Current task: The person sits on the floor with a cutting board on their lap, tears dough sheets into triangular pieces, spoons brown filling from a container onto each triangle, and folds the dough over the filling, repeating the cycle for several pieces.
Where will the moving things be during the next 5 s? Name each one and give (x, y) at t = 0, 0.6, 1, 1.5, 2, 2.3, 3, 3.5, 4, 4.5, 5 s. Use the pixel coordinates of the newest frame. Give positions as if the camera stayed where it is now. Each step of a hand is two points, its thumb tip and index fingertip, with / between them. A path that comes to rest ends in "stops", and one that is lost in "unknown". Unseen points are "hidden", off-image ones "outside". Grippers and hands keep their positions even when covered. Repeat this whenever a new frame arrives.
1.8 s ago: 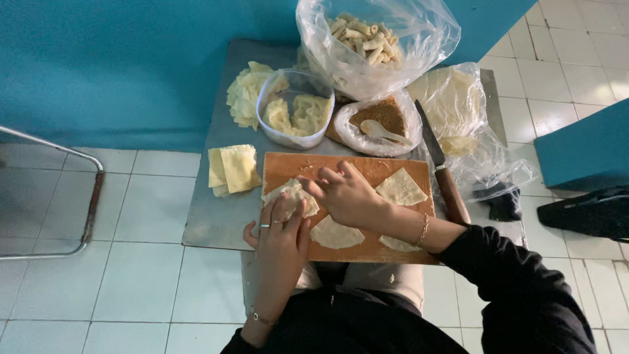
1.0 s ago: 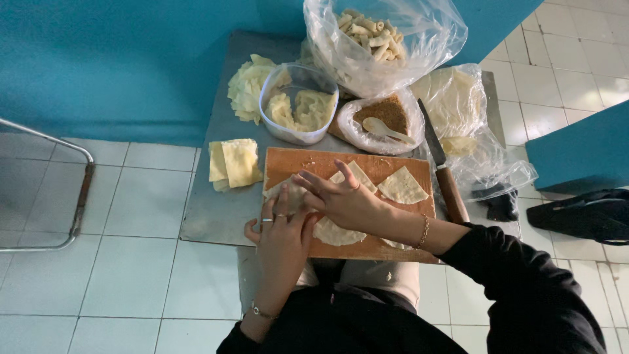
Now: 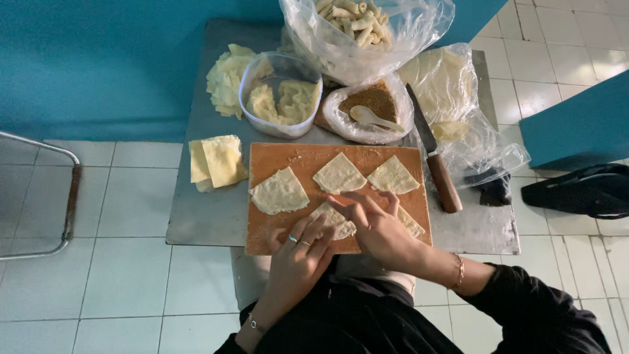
left hand: (332, 248)/(333, 228) (331, 246)/(331, 229) (333, 245)/(332, 228) (338, 234)/(334, 212) (341, 208)/(332, 183) (341, 208)/(333, 184) (343, 210)/(335, 190) (342, 208)/(336, 186) (352, 213)/(345, 184) (378, 218)/(374, 191) (379, 221)/(377, 194)
right hand: (360, 233)/(336, 200) (352, 234)/(340, 221) (357, 231)/(346, 218) (370, 170)/(362, 150) (357, 179)/(345, 161) (367, 172)/(353, 159) (362, 186)/(354, 178) (364, 172)/(353, 162) (421, 179)/(419, 156) (403, 186)/(387, 158) (399, 196)/(387, 172)

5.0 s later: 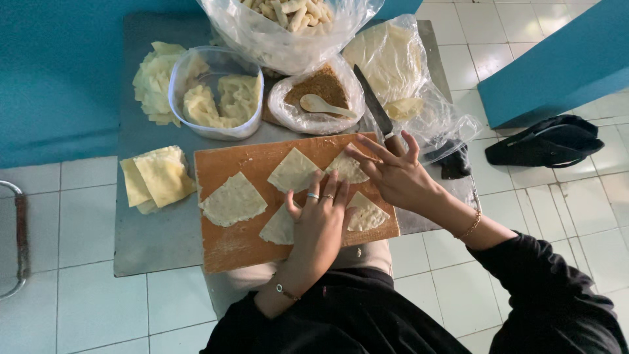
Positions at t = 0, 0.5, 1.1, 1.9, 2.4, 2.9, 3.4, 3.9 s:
left hand: (350, 208)/(344, 181) (353, 204)/(345, 177) (354, 235)/(352, 222) (355, 232)/(356, 216) (350, 235)/(355, 218) (357, 241)/(359, 226) (356, 247)/(361, 232) (358, 246)/(361, 230)
right hand: (367, 179)/(351, 157) (374, 159)/(353, 138) (399, 220)/(397, 200) (384, 219)/(370, 214) (387, 219)/(361, 196) (383, 225)/(377, 212) (396, 237)/(383, 225) (387, 234)/(370, 224)

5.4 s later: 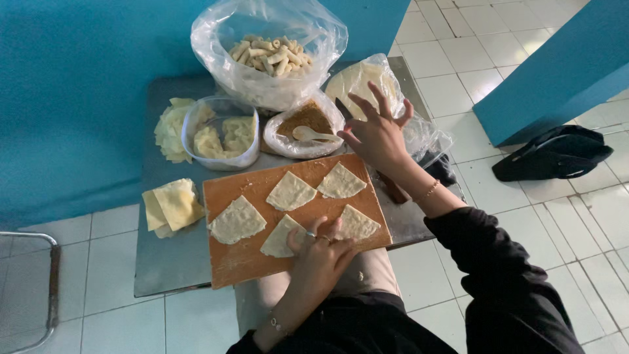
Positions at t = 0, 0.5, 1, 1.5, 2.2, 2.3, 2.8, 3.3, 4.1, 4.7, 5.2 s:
white plastic spoon: (313, 135) (314, 121) (302, 129) (325, 128) (359, 176) (358, 177) (365, 175) (367, 171) (309, 133) (366, 183) (366, 224)
left hand: (354, 250)/(352, 243) (291, 250)/(287, 247) (293, 252)/(289, 249) (321, 242)/(316, 235) (307, 217)/(297, 201) (303, 218)/(292, 202) (300, 217)/(292, 202) (323, 206)/(329, 179) (319, 233)/(315, 231) (330, 248)/(322, 239) (332, 247)/(328, 242)
right hand: (338, 137)/(346, 138) (337, 117)/(333, 113) (315, 128)/(313, 124) (349, 126)/(349, 122) (395, 178)/(387, 171) (394, 180)/(385, 173) (397, 176)/(392, 169) (399, 170)/(397, 165) (328, 122)/(329, 120) (397, 175)/(396, 168) (411, 229)/(401, 228)

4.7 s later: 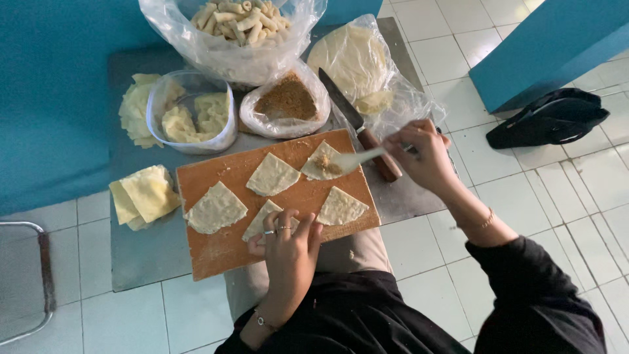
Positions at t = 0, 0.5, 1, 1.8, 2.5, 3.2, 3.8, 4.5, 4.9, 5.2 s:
white plastic spoon: (355, 159) (356, 204) (358, 208) (300, 102) (310, 120) (290, 218) (309, 155) (307, 113) stops
left hand: (319, 228)/(311, 219) (322, 226)/(318, 221) (330, 228)/(320, 216) (328, 216)/(317, 209) (249, 238)/(245, 235) (265, 238)/(253, 232) (267, 236)/(258, 231) (324, 221)/(314, 218) (327, 216)/(324, 213) (337, 213)/(336, 211)
right hand: (387, 149)/(387, 142) (402, 206)/(391, 205) (406, 214)/(393, 216) (320, 99)/(318, 96) (344, 108)/(342, 104) (347, 215)/(326, 215) (351, 150)/(346, 147) (372, 203)/(378, 189) (361, 212)/(364, 204) (361, 211)/(366, 204)

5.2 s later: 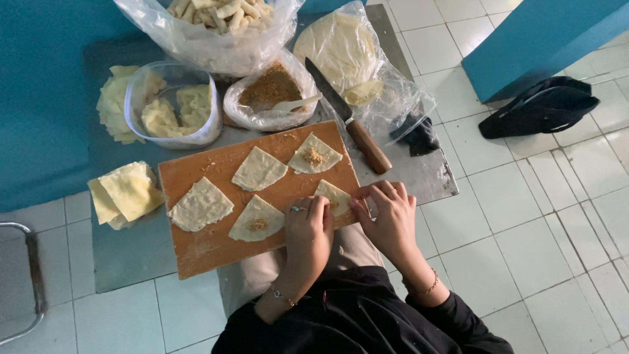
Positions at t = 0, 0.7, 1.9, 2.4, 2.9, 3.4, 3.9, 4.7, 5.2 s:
triangular dough piece: (333, 199) (330, 198) (328, 192) (327, 194) (327, 192) (326, 191) stops
left hand: (328, 207)/(327, 204) (334, 218)/(333, 200) (324, 223)/(332, 195) (323, 207)/(321, 190) (318, 216)/(320, 208) (316, 219)/(318, 211) (320, 206)/(322, 198) (319, 209)/(318, 197) (311, 214)/(316, 198)
right hand: (352, 203)/(357, 197) (351, 202)/(359, 178) (344, 213)/(339, 183) (335, 208)/(334, 187) (340, 213)/(336, 198) (336, 211)/(330, 202) (332, 206)/(334, 193) (336, 206)/(333, 197) (338, 206)/(332, 196)

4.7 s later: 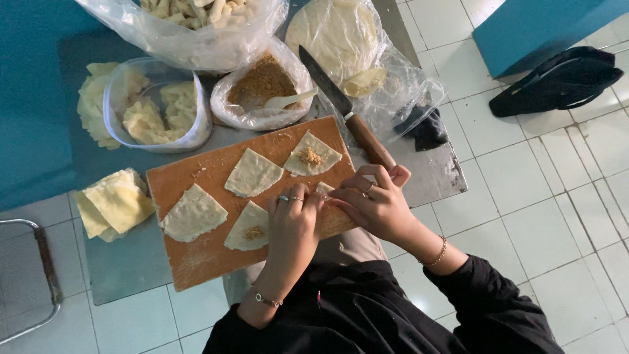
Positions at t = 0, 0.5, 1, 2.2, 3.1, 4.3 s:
triangular dough piece: (324, 192) (322, 191) (321, 191) (318, 154) hidden hidden
left hand: (320, 204)/(319, 191) (312, 209)/(317, 193) (318, 201)/(318, 190) (297, 190)/(294, 174) (292, 149)/(282, 141) (307, 146)/(294, 128)
right hand: (337, 201)/(334, 192) (340, 200)/(334, 191) (340, 199)/(329, 187) (336, 157)/(327, 144) (338, 147)/(340, 137) (316, 136)/(319, 101)

